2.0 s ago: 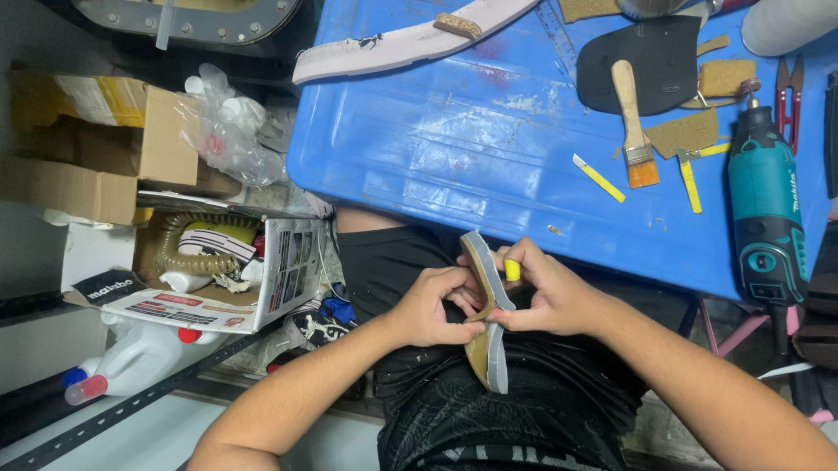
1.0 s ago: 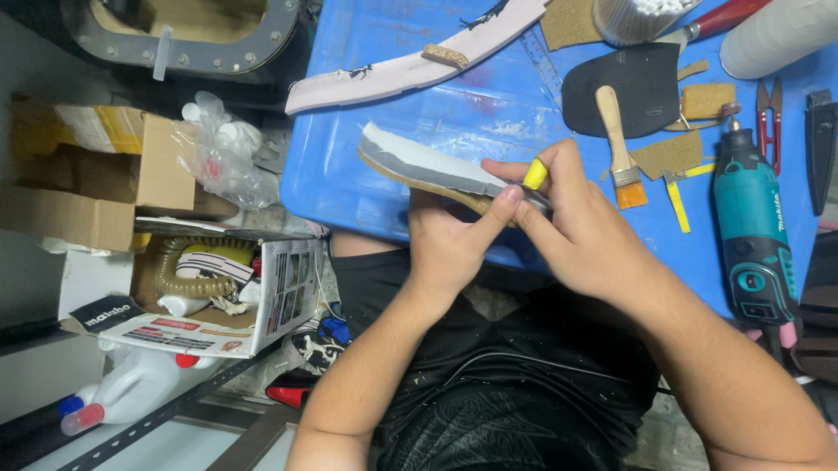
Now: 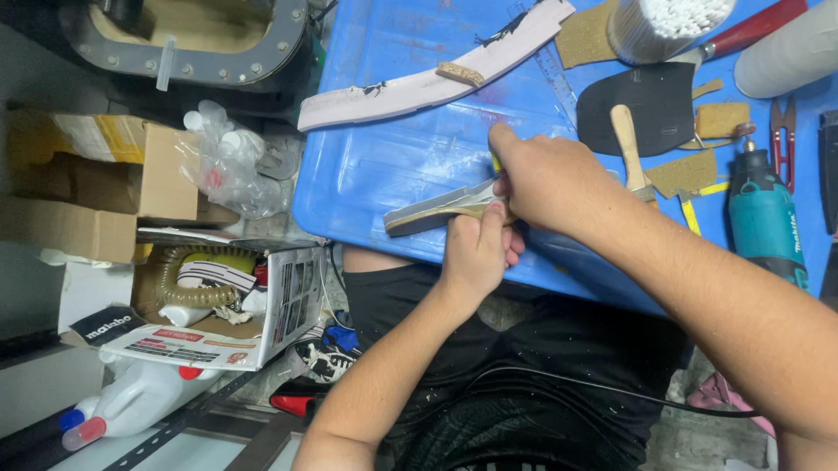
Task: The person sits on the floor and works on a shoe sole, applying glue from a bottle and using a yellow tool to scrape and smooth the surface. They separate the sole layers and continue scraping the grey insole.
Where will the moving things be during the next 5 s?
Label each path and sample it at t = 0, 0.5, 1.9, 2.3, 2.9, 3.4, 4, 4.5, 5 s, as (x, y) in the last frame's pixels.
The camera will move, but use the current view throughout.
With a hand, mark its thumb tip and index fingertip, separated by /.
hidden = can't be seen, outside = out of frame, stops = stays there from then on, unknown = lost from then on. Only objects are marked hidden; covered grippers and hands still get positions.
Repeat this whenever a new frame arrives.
layered shoe sole with grey insole: (465, 203) (467, 208) (508, 154) (472, 174) (431, 191) stops
clear plastic bottle with red nozzle: hidden hidden hidden outside outside outside (591, 170) (550, 175) (560, 167)
small red bottle cap: hidden hidden hidden hidden hidden hidden (631, 152) (609, 162) (610, 131)
left hand: (497, 203)/(513, 244) (493, 203)/(527, 210) (506, 218)/(482, 179) (446, 161)/(443, 140) outside outside (635, 207)/(644, 125) (596, 158)/(598, 104) (599, 141)/(574, 123)
right hand: (503, 193)/(504, 159) (504, 209)/(519, 180) (528, 177)/(554, 151) (552, 194)/(587, 178) (547, 162)/(566, 147) (525, 214)/(544, 180) (563, 221)/(601, 134) (521, 212)/(591, 129) (530, 202)/(604, 127)

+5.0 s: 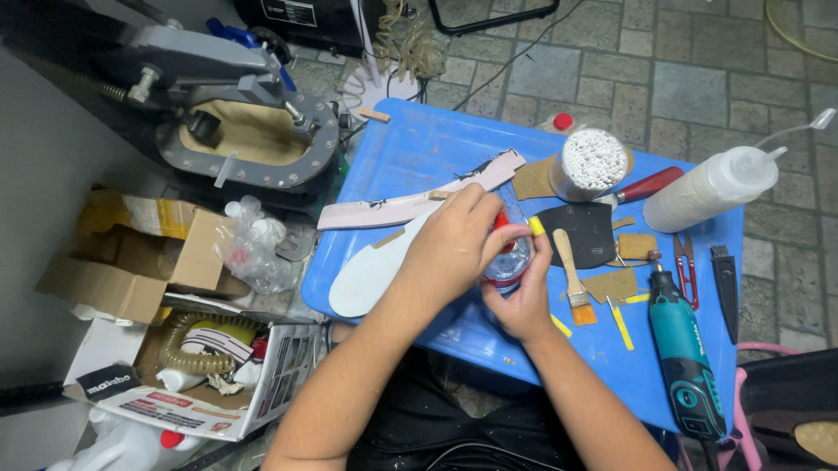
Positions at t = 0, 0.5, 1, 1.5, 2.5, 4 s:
layered shoe sole with grey insole: (380, 264) (380, 264) (417, 237) (399, 243) (426, 267) (420, 276)
small red bottle cap: (501, 220) (376, 187) (387, 190) stops
left hand: (512, 231)/(496, 219) (390, 190)/(381, 184) (405, 251)/(384, 229) (403, 271)/(389, 235) (432, 266)/(423, 264) (430, 256)/(428, 266)
right hand: (481, 282)/(534, 228) (472, 280)/(523, 222) (469, 287)/(518, 218) (462, 289)/(530, 227) (474, 308)/(509, 226) (496, 311)/(488, 227)

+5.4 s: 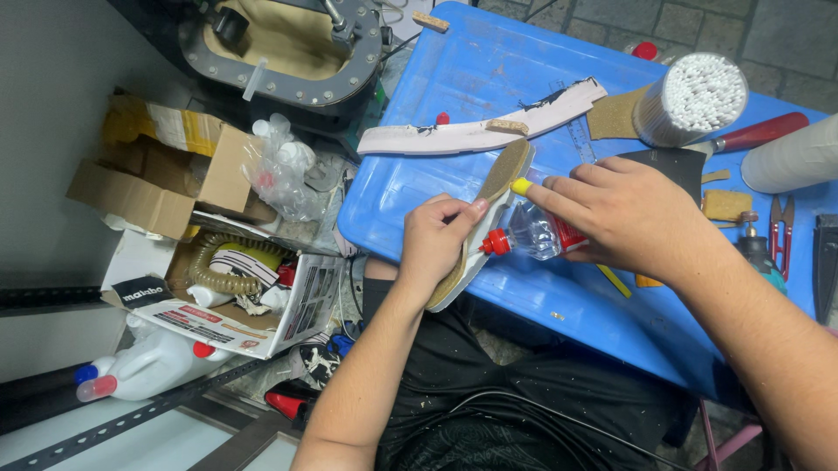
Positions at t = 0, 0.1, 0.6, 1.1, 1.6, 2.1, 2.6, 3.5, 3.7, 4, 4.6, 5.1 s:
clear plastic bottle with red nozzle: (550, 229) (550, 230) (548, 229) (571, 208) (577, 201) (580, 194) (579, 193) (569, 210) (565, 213) (560, 219) (553, 226) (555, 225)
right hand: (571, 258)/(524, 186) (573, 257)/(522, 188) (575, 253)/(519, 188) (580, 247)/(566, 157) (583, 242)/(576, 145) (583, 234)/(583, 140) (586, 233)/(583, 139) (578, 252)/(566, 156) (575, 255)/(564, 160) (561, 260)/(558, 169) (564, 266)/(542, 180) (566, 260)/(545, 179)

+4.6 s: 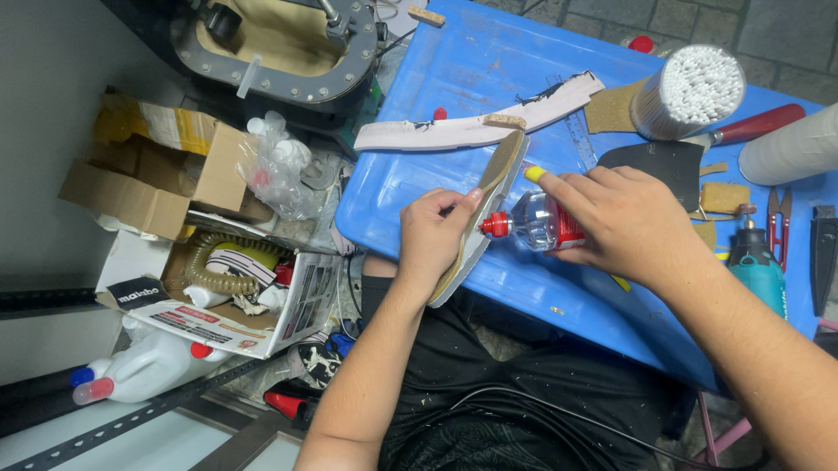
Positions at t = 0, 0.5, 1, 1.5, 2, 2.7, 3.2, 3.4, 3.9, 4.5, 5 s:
layered shoe sole with grey insole: (478, 220) (477, 220) (464, 212) (457, 211) (482, 211) (492, 210) (507, 244) (503, 242) (540, 298) (561, 296) (562, 293)
clear plastic bottle with red nozzle: (550, 221) (552, 220) (577, 170) (591, 172) stops
small red bottle cap: (440, 114) (440, 114) (440, 114) (440, 114) (440, 114) (440, 114) (440, 114) (461, 117) (526, 125) (634, 139) (639, 142)
left hand: (477, 193)/(473, 206) (478, 195)/(473, 204) (459, 188)/(450, 199) (452, 188)/(442, 200) (472, 193)/(468, 207) (444, 171)/(440, 168) (607, 139)/(608, 93) (503, 87)/(497, 53) (457, 121)/(464, 103) (641, 153)/(634, 126) (626, 155)/(678, 119)
right hand: (561, 261)/(538, 175) (564, 255)/(541, 174) (544, 208)/(623, 111) (573, 211)/(682, 170) (487, 261)/(524, 205) (526, 255)/(524, 201) (534, 256)/(520, 201) (553, 275)/(525, 219) (608, 334)/(564, 266) (634, 321)/(576, 263) (638, 318)/(576, 264)

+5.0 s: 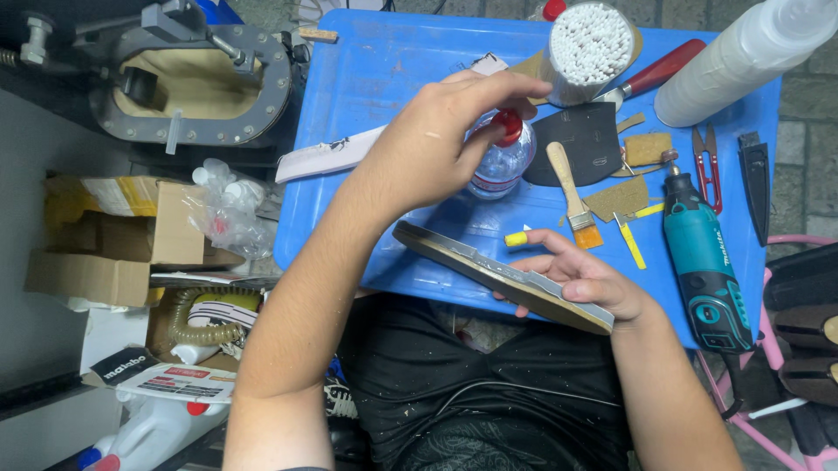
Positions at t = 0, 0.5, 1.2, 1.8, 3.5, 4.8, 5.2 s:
layered shoe sole with grey insole: (501, 277) (498, 277) (498, 277) (503, 274) (430, 175) (412, 168) (412, 174)
clear plastic bottle with red nozzle: (499, 157) (499, 157) (499, 157) (462, 147) hidden hidden hidden
small red bottle cap: (507, 120) (504, 121) (498, 119) (467, 114) hidden hidden hidden
left hand: (508, 134)/(539, 88) (505, 143)/(519, 68) (517, 135)/(518, 69) (468, 189)/(461, 100) unknown
right hand: (571, 289)/(514, 244) (569, 292)/(514, 243) (568, 293)/(512, 246) (569, 286)/(513, 241) (456, 209)/(452, 160) (435, 215)/(446, 154) (446, 201)/(449, 158)

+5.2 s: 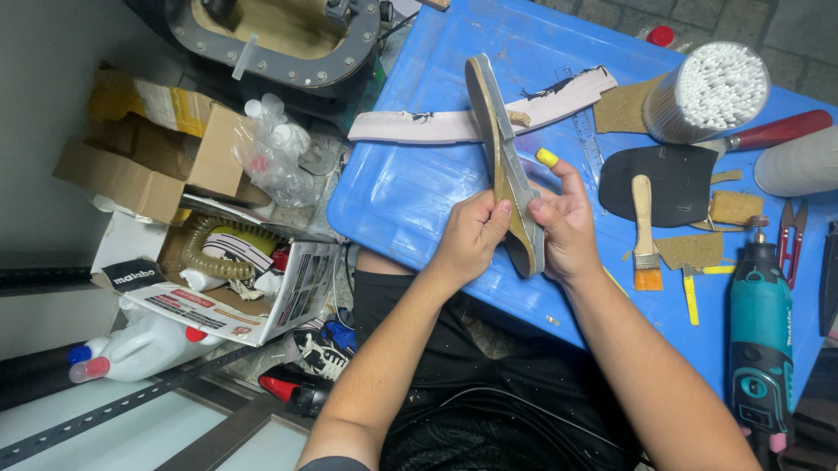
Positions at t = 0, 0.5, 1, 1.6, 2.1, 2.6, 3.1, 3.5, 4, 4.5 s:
layered shoe sole with grey insole: (507, 166) (507, 168) (505, 160) (507, 148) (505, 149) (503, 149) (503, 150) (505, 150) (505, 151) (493, 153)
left hand: (510, 202)/(515, 214) (506, 205)/(518, 211) (504, 197)/(513, 208) (510, 191)/(516, 192) (508, 192)/(514, 193) (506, 193)/(511, 195) (504, 193)/(508, 197) (502, 193)/(506, 198) (497, 192)/(504, 200) (505, 167)/(516, 181)
right hand: (536, 203)/(544, 159) (542, 199)/(543, 165) (521, 205)/(544, 165) (538, 188)/(583, 161) (544, 181)/(586, 157) (544, 181)/(585, 156) (546, 179)/(585, 154) (549, 179)/(588, 156) (550, 175)/(589, 153) (534, 192)/(572, 162)

